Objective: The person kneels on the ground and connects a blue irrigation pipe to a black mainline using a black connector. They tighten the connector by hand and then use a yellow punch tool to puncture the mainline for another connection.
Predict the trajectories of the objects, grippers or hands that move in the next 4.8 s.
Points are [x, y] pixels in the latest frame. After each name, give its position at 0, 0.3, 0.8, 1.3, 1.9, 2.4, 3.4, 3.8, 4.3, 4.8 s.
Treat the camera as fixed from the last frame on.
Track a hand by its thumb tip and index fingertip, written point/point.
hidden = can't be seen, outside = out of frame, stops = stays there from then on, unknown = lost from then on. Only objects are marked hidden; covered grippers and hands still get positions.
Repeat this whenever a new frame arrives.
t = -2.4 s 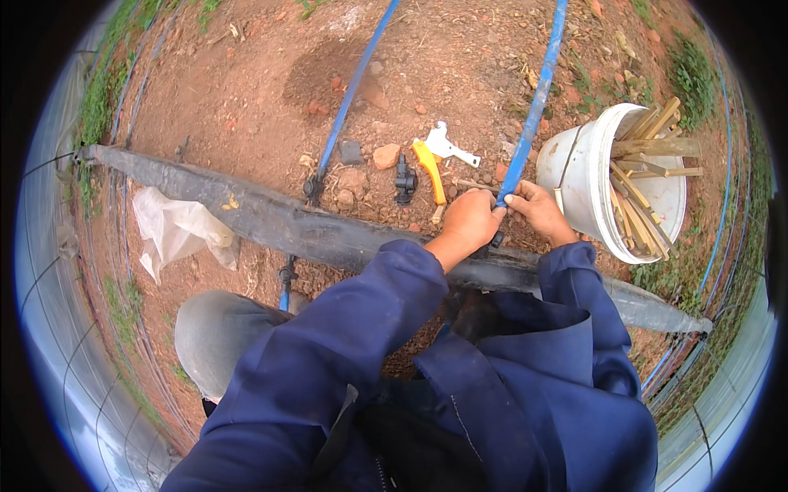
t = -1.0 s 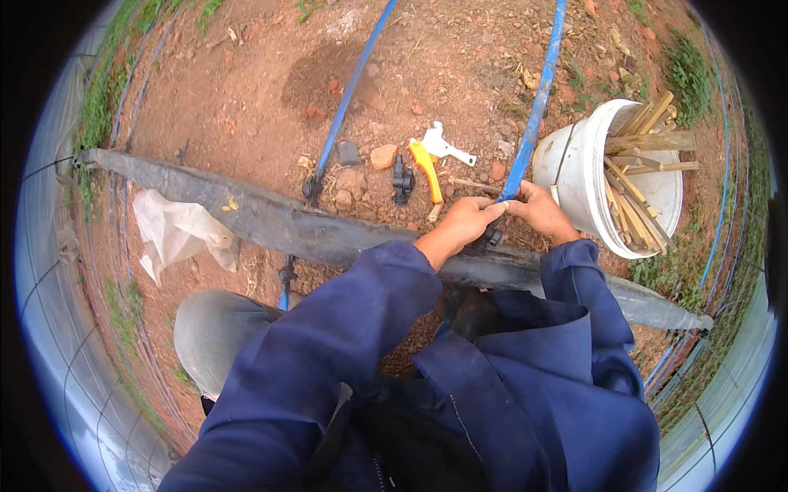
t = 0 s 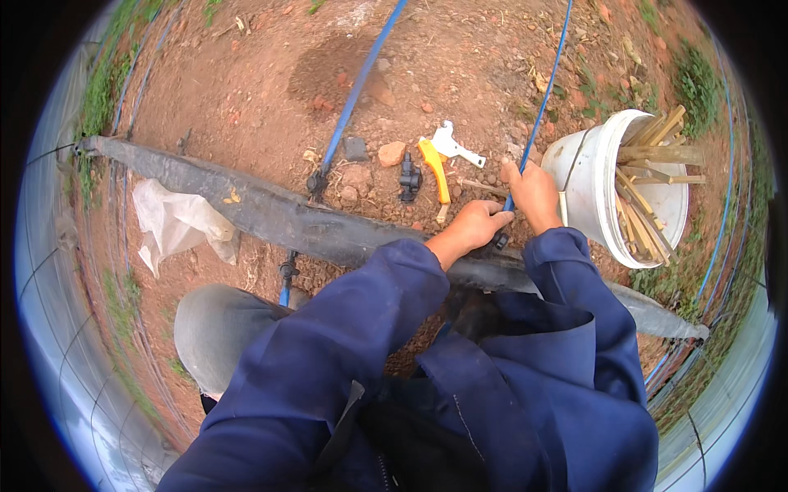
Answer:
left hand: [512, 216]/[505, 218] [514, 216]/[505, 217] [504, 196]/[519, 213] [506, 199]/[515, 211] [502, 209]/[512, 211] [500, 209]/[511, 214] [498, 225]/[496, 222] [506, 227]/[495, 213] [510, 225]/[499, 222] [505, 220]/[493, 218]
right hand: [506, 163]/[518, 176] [514, 161]/[516, 174] [522, 167]/[513, 171] [523, 170]/[516, 172] [516, 195]/[515, 192] [508, 198]/[506, 191] [504, 205]/[501, 187] [504, 204]/[503, 182] [503, 202]/[502, 192] [501, 199]/[504, 197]

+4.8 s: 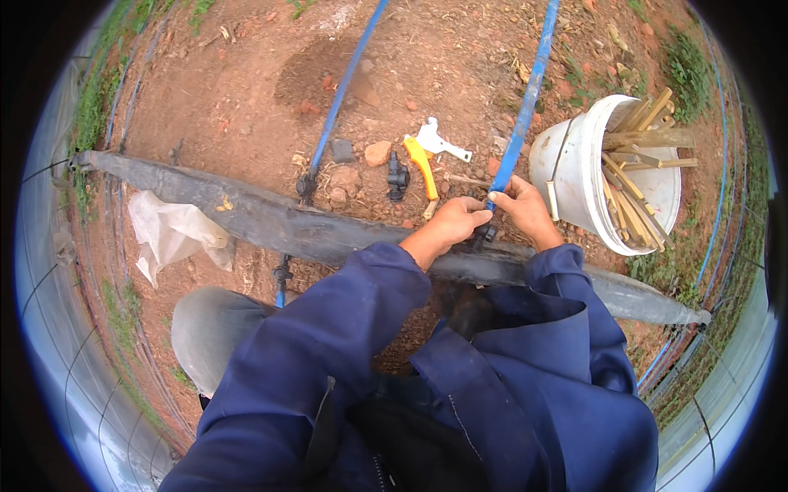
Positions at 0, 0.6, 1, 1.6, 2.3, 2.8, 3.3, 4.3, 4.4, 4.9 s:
blue flat irrigation pipe: [526, 113] [524, 115] [524, 114] [519, 113] [526, 111] [518, 109] [407, 19] stops
black valve connector with locking nut: [486, 231] [487, 232] [487, 231] [487, 231] [492, 230] [489, 229] [489, 227] [501, 222] [495, 223] [462, 227]
left hand: [495, 213]/[484, 212] [498, 210]/[490, 208] [496, 209]/[489, 204] [497, 212]/[482, 212] [494, 211]/[481, 214] [493, 214]/[487, 208] [489, 213]/[484, 208] [493, 215]/[485, 205] [517, 212]/[509, 189] [278, 138]/[281, 133]
right hand: [490, 193]/[493, 191] [491, 193]/[495, 193] [490, 193]/[495, 193] [489, 192]/[494, 193] [491, 194]/[495, 194] [493, 184]/[494, 187] [498, 212]/[501, 236] [496, 233]/[506, 220] [512, 216]/[516, 199] [457, 200]/[462, 197]

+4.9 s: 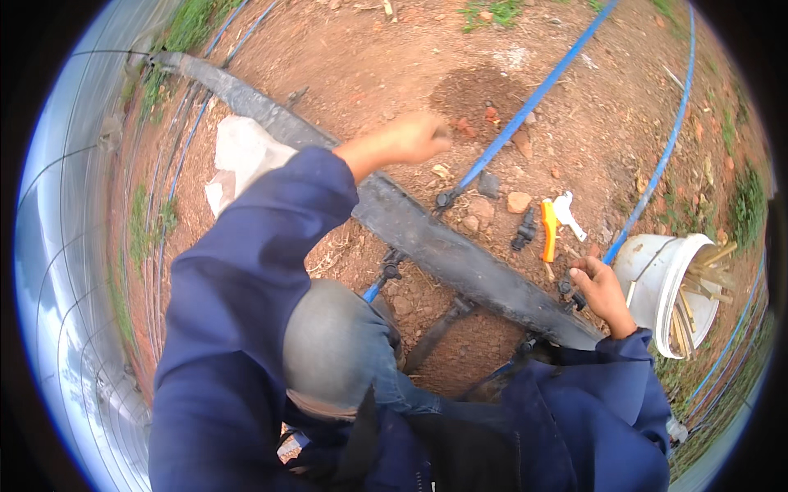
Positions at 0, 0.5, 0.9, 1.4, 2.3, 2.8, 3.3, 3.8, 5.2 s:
black valve connector: [524, 230] [524, 230] [524, 230] [522, 235] [488, 194] [490, 201] [467, 217] [459, 206] [460, 186]
left hand: [448, 145]/[446, 141] [450, 202]/[455, 191] [447, 201]/[454, 194] [432, 203]/[429, 197] [473, 205]/[476, 185] [464, 210]/[479, 189] [463, 202]/[467, 221] [460, 181]/[467, 205] [451, 185]/[446, 189]
right hand: [570, 271]/[571, 269] [477, 192]/[484, 203] [530, 211]/[537, 206] [534, 225]/[522, 215] [489, 206]/[494, 185] [500, 172]/[491, 204] [466, 232]/[466, 209] [472, 214]/[468, 192] [460, 184]/[470, 190]

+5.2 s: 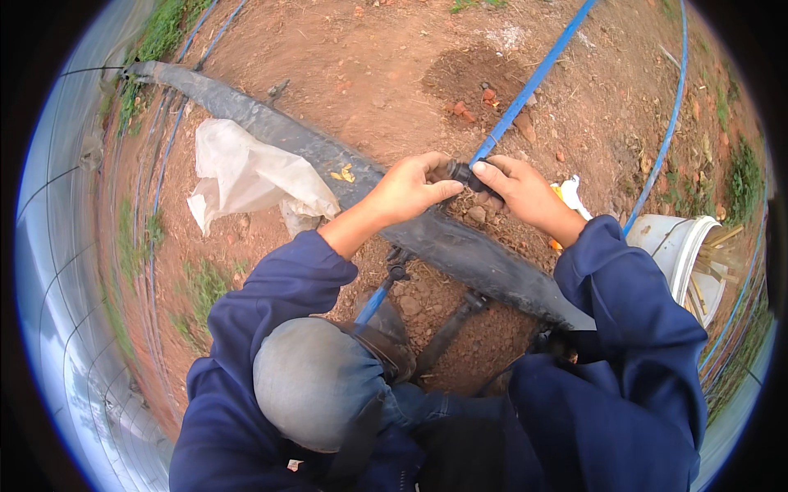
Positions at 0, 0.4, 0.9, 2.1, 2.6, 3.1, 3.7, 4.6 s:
black valve connector: [469, 177] [463, 189] [445, 233] [440, 233] [443, 228] [440, 243] [460, 223] [457, 245]
black flat mainline hose: [426, 232] [426, 232] [421, 238] [413, 240] [427, 232] [409, 243] [428, 247] [414, 240]
left hand: [458, 176]/[451, 180] [400, 209]/[377, 228] [416, 195]/[353, 214] [386, 210]/[360, 208] [413, 206]/[394, 184] [421, 236]/[417, 226] [412, 246]/[414, 215] [398, 228]/[378, 209]
right hand: [468, 175]/[477, 180] [466, 200]/[471, 178] [458, 252]/[451, 222] [444, 254]/[434, 234] [445, 241]/[453, 222] [448, 257]/[449, 235] [457, 237]/[457, 214] [461, 255]/[454, 230]

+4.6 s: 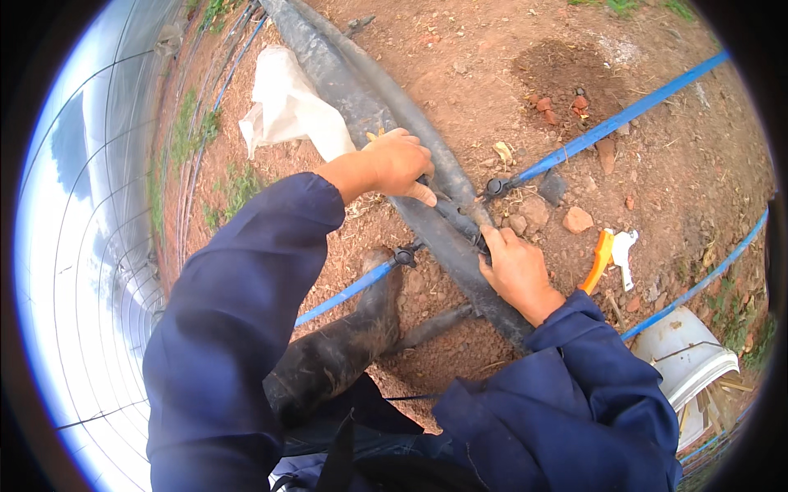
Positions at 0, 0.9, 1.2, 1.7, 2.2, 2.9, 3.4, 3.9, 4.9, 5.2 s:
black valve connector: [484, 246] [481, 247] [485, 240] [490, 228] [496, 216] hidden hidden [464, 216] [482, 199] [514, 246]
black flat mainline hose: [441, 225] [460, 229] [455, 226] [463, 231] [471, 237] [470, 235] [467, 239] [466, 239] [454, 231] [461, 233]
left hand: [432, 205]/[422, 177] [452, 178]/[391, 198] [437, 181]/[394, 191] [456, 192]/[389, 195] [451, 202]/[390, 195] [453, 205]/[392, 196] [449, 206]/[394, 197] [447, 212]/[395, 196] [485, 296]/[457, 268] [479, 244]/[463, 242]
right hand: [484, 257]/[488, 230] [487, 264]/[490, 231] [483, 262]/[486, 223] [488, 265]/[476, 228] [492, 234]/[501, 205] [484, 212]/[483, 206] [470, 216]/[463, 208] [475, 229]/[468, 206] [487, 211]/[482, 186] [515, 249]/[522, 235]

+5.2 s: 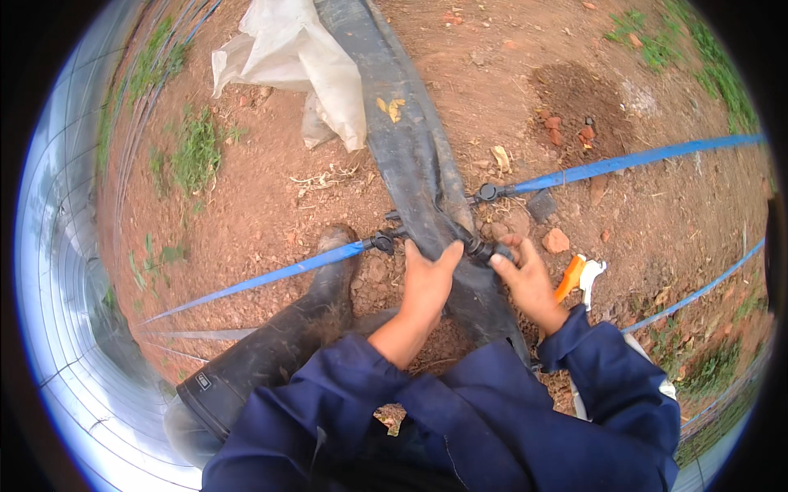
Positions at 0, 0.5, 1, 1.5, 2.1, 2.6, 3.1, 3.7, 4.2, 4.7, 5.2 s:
black valve connector: [490, 252] [473, 275] [500, 219] [460, 216] [456, 210] [456, 216] [431, 222] [445, 211] [439, 218] [448, 226] [457, 234]
black flat mainline hose: [440, 230] [439, 222] [437, 228] [434, 229] [430, 230] [426, 233] [425, 238] [423, 229] [424, 238] stops
left hand: [457, 244]/[435, 236] [462, 234]/[455, 241] [464, 239]/[433, 235] [466, 242]/[431, 236] [455, 248]/[430, 235] [447, 253]/[427, 235] [442, 257]/[424, 236] [455, 236]/[422, 231] [446, 252]/[426, 236] stops
right hand: [492, 257]/[499, 243] [470, 285]/[483, 264] [500, 219]/[498, 199] [483, 224]/[464, 214] [454, 216]/[454, 196] [468, 225]/[451, 223] [445, 231]/[445, 201] [443, 227]/[452, 203] [453, 231]/[446, 228] [438, 232]/[435, 218] [449, 251]/[467, 217]

